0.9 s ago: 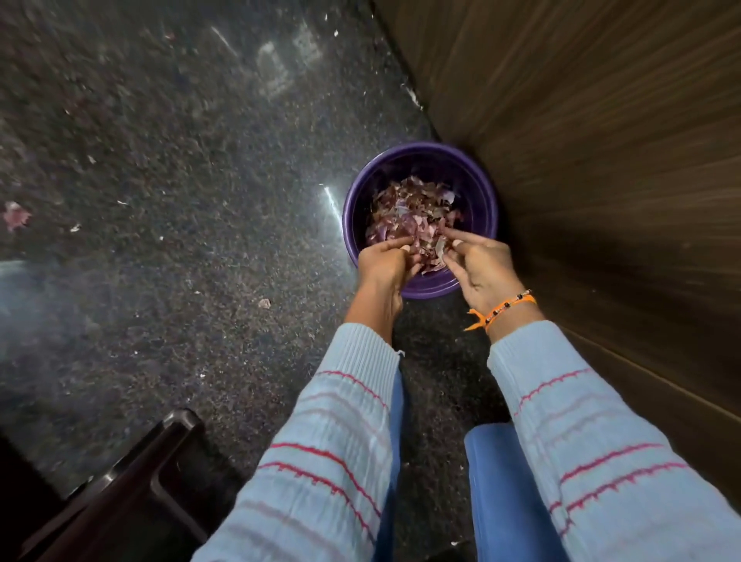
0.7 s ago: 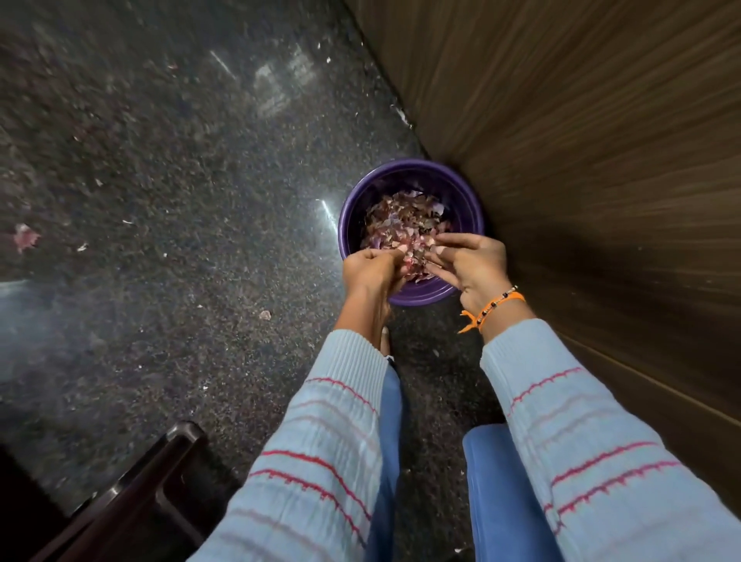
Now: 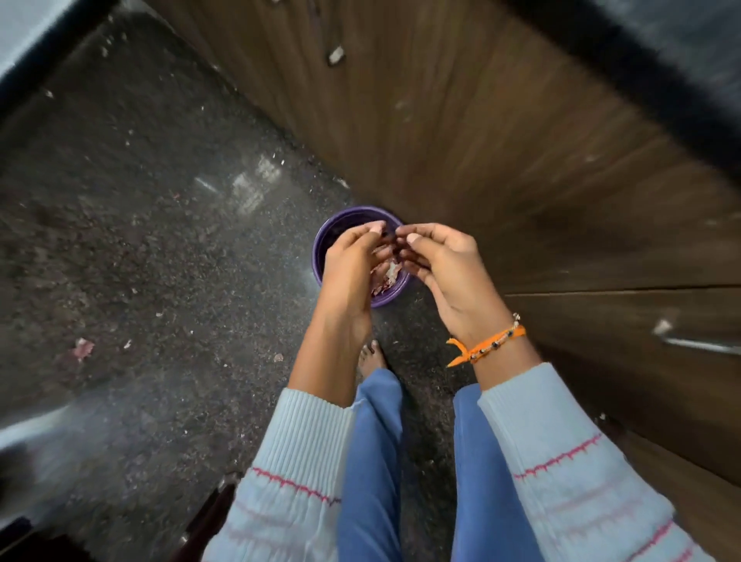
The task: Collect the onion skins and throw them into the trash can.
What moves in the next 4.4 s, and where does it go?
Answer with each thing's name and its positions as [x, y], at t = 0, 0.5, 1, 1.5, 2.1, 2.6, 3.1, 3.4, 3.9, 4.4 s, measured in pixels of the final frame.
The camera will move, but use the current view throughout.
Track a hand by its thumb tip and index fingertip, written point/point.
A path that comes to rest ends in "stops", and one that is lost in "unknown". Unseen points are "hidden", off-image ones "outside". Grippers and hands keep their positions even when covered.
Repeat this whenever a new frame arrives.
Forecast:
left hand: [381, 227]/[390, 223] outside unknown
right hand: [406, 239]/[397, 232] outside unknown

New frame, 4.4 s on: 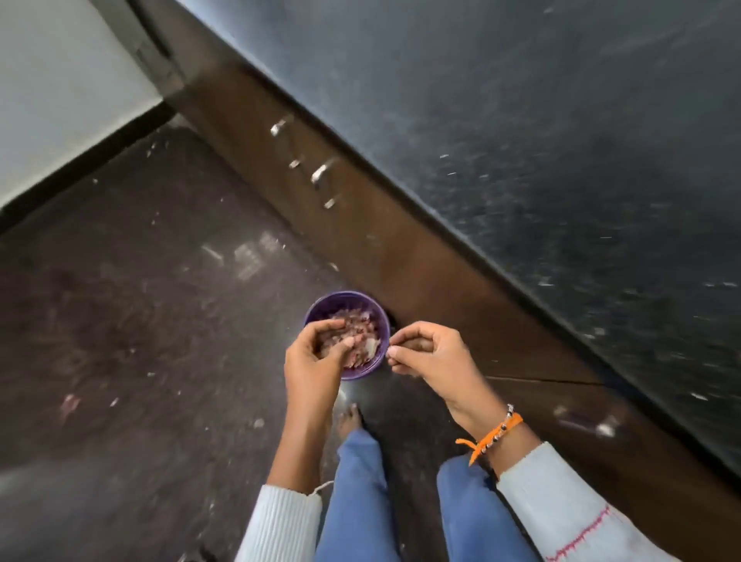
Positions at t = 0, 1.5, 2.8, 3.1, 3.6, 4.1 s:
left hand: [355, 342]/[349, 327] [378, 295]/[387, 294] outside outside outside outside
right hand: [391, 357]/[390, 350] [389, 297]/[379, 290] outside outside outside outside

